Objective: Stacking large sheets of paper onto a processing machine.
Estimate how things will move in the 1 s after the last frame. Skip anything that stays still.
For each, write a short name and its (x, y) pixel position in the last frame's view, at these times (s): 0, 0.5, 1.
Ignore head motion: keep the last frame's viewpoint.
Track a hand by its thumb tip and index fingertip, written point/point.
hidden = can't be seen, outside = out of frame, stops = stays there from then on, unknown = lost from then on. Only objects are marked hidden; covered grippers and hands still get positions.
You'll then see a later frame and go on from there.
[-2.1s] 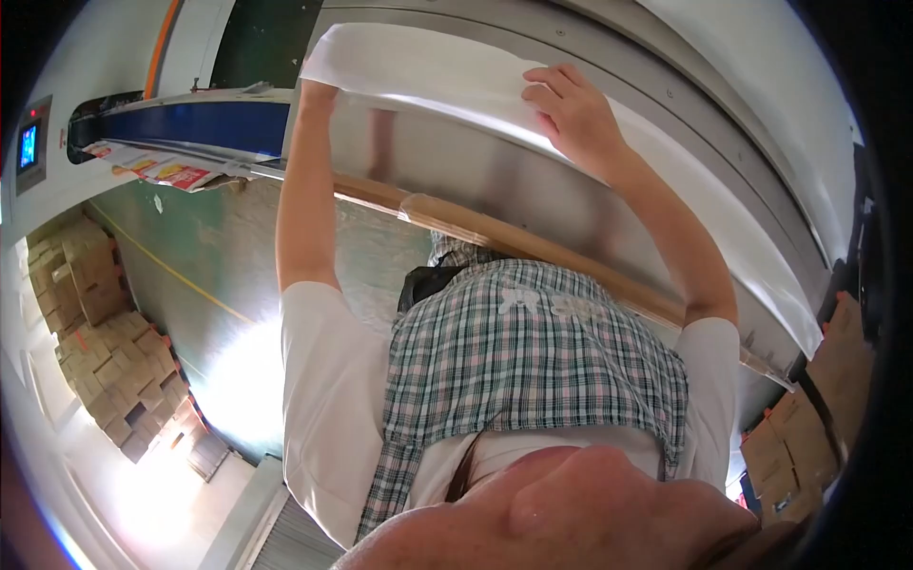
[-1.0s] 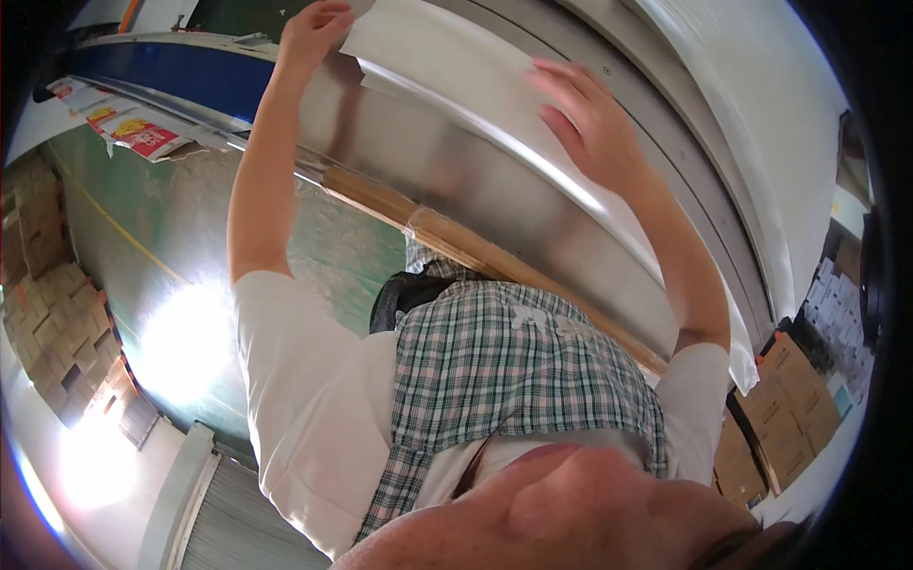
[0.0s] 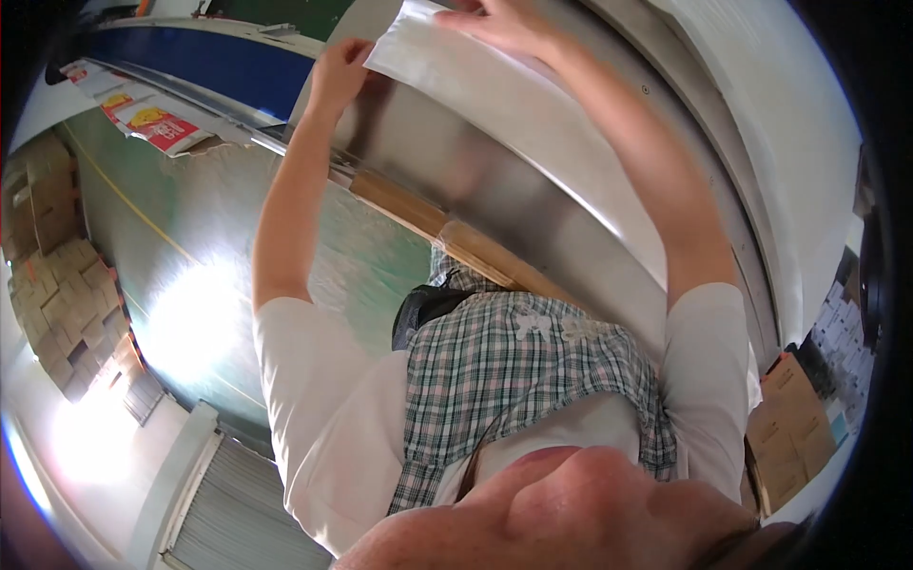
long stack of white paper sheets: (596, 160) (646, 209) (673, 265)
left hand: (369, 52)/(368, 49) (529, 41)/(504, 43) (372, 36)/(352, 37)
right hand: (443, 32)/(456, 8) (680, 266)/(685, 257) (728, 340)/(736, 330)

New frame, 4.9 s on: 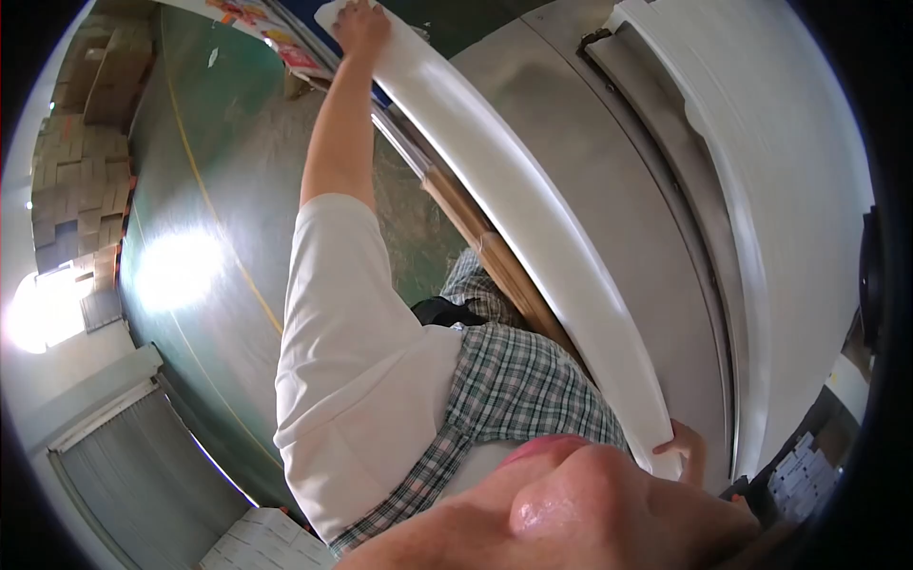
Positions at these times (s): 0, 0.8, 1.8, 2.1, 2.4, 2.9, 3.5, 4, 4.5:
long stack of white paper sheets: (521, 199) (479, 171) (435, 128) (388, 82) outside stops
left hand: (384, 20)/(373, 8) (496, 126)/(490, 95) (462, 97)/(468, 78) (575, 365)/(590, 376) (628, 441)/(662, 442) (635, 52)/(635, 58) (606, 60)/(604, 65) (566, 10)/(563, 8) outside
right hand: (654, 457)/(654, 425) (600, 344)/(601, 316) (595, 335)/(595, 297) (549, 267)/(547, 239) (677, 273)/(680, 272) (696, 308)/(692, 315) (696, 307)/(693, 315) (721, 329)/(711, 323) (717, 328)/(707, 322)

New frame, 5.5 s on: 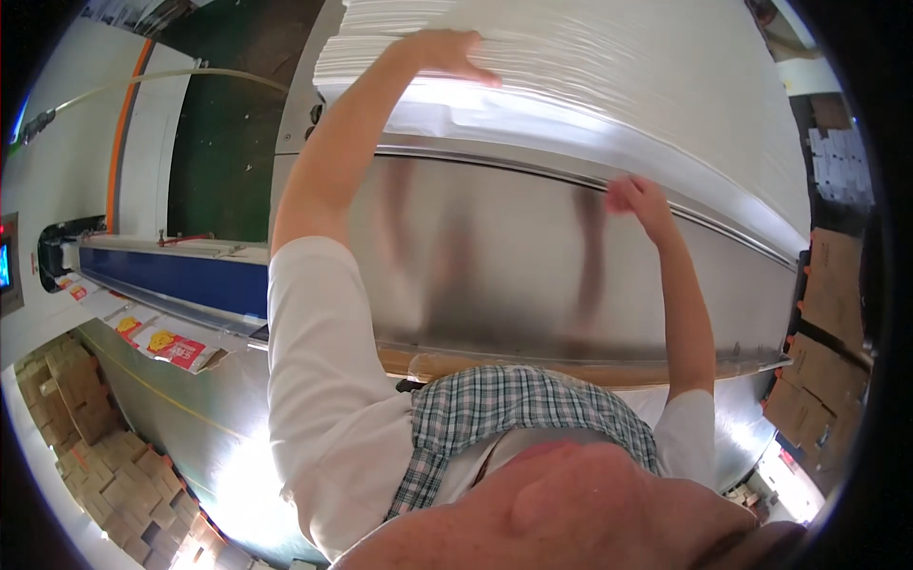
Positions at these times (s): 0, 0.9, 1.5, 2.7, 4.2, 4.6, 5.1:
long stack of white paper sheets: (549, 97) (594, 106) (622, 138) (620, 286) (643, 288) (589, 250) (547, 266)
left hand: (487, 79)/(463, 50) (419, 96)/(422, 34) (334, 107)/(354, 50) (355, 263)/(349, 228) (315, 298)/(307, 289) (364, 201)/(329, 186) (258, 242)/(234, 230)
right hand: (619, 172)/(608, 187) (664, 126)/(671, 108) (784, 236)/(784, 201) (773, 317)/(783, 301) (753, 289)/(760, 281) (733, 285)/(747, 277) (688, 319)/(710, 302)

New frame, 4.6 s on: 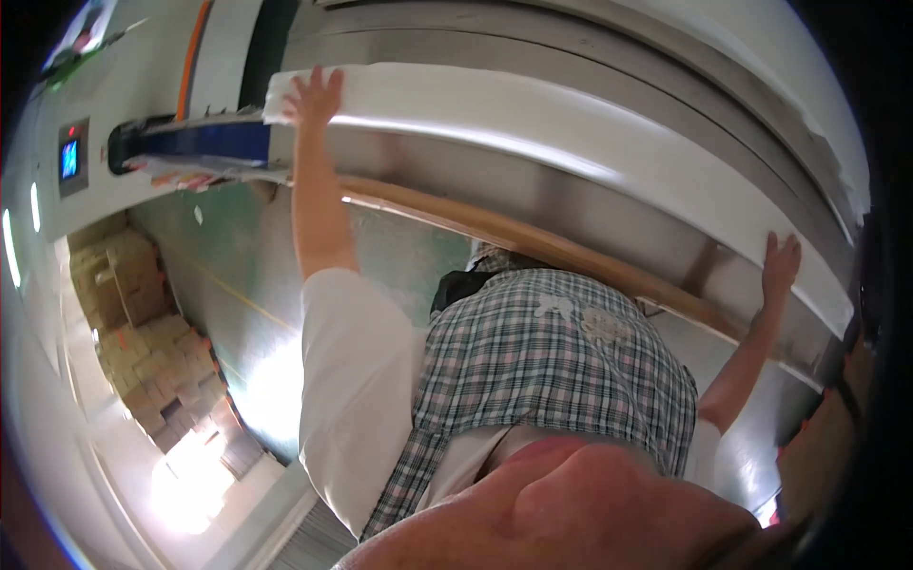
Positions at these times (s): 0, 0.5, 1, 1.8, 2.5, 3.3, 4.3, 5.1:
long stack of white paper sheets: (571, 131) (567, 174) (643, 189) (502, 173) (251, 160) (109, 132) stops
left hand: (337, 75)/(314, 68) (259, 117)/(245, 110) (371, 112)/(356, 96) (384, 171)/(370, 147) (432, 178)/(419, 155) outside outside outside
right hand: (772, 234)/(792, 234) (690, 233)/(726, 221) (802, 252)/(817, 251) (733, 235)/(723, 208) (462, 150)/(458, 129) (566, 71)/(570, 74) (553, 68)/(558, 69) outside

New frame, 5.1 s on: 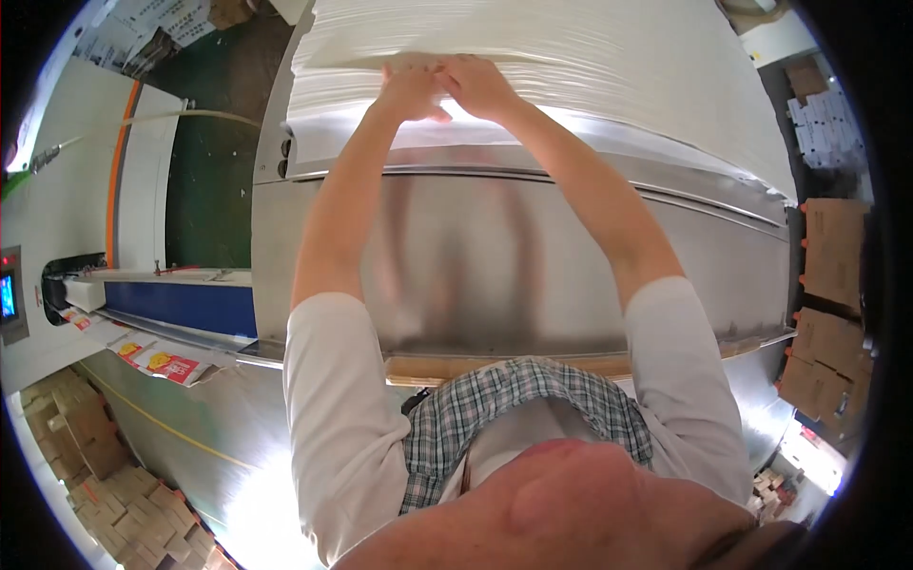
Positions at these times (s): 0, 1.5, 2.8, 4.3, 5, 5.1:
long stack of white paper sheets: (528, 103) (604, 137) (629, 317) (611, 266) (530, 241) (550, 250)
left hand: (436, 123)/(445, 73) (288, 152)/(297, 103) (334, 329)/(330, 292) (536, 284)/(538, 269) (251, 232)/(241, 227) (374, 199)/(366, 197)
right hand: (443, 77)/(442, 64) (760, 191)/(762, 165) (758, 311)/(761, 292) (690, 272)/(691, 264) (628, 270)/(628, 264) (623, 271)/(625, 267)

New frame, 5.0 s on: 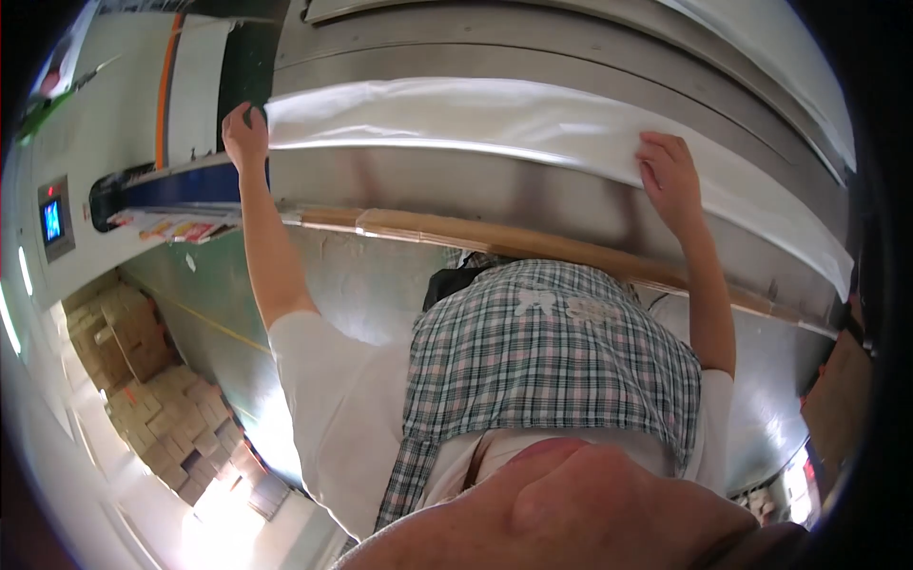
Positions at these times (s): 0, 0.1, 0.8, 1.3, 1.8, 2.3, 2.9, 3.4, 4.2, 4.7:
long stack of white paper sheets: (549, 125) (563, 130) (623, 162) (707, 182) (682, 177) (572, 187) (339, 193) (199, 197) stops
left hand: (262, 107)/(255, 104) (364, 64)/(358, 64) (320, 131)/(315, 137) (441, 111)/(418, 105) (470, 116)/(444, 108) (408, 182)/(389, 155) (457, 193)/(438, 169) (407, 136)/(401, 119) outside outside
right hand: (649, 163)/(648, 153) (643, 162)/(644, 156) (772, 213)/(777, 194) (830, 249)/(836, 246) (815, 203)/(817, 202) (771, 225)/(763, 208) (594, 198)/(581, 177) (596, 96)/(598, 94) (604, 111)/(607, 113) (599, 109)/(602, 110)

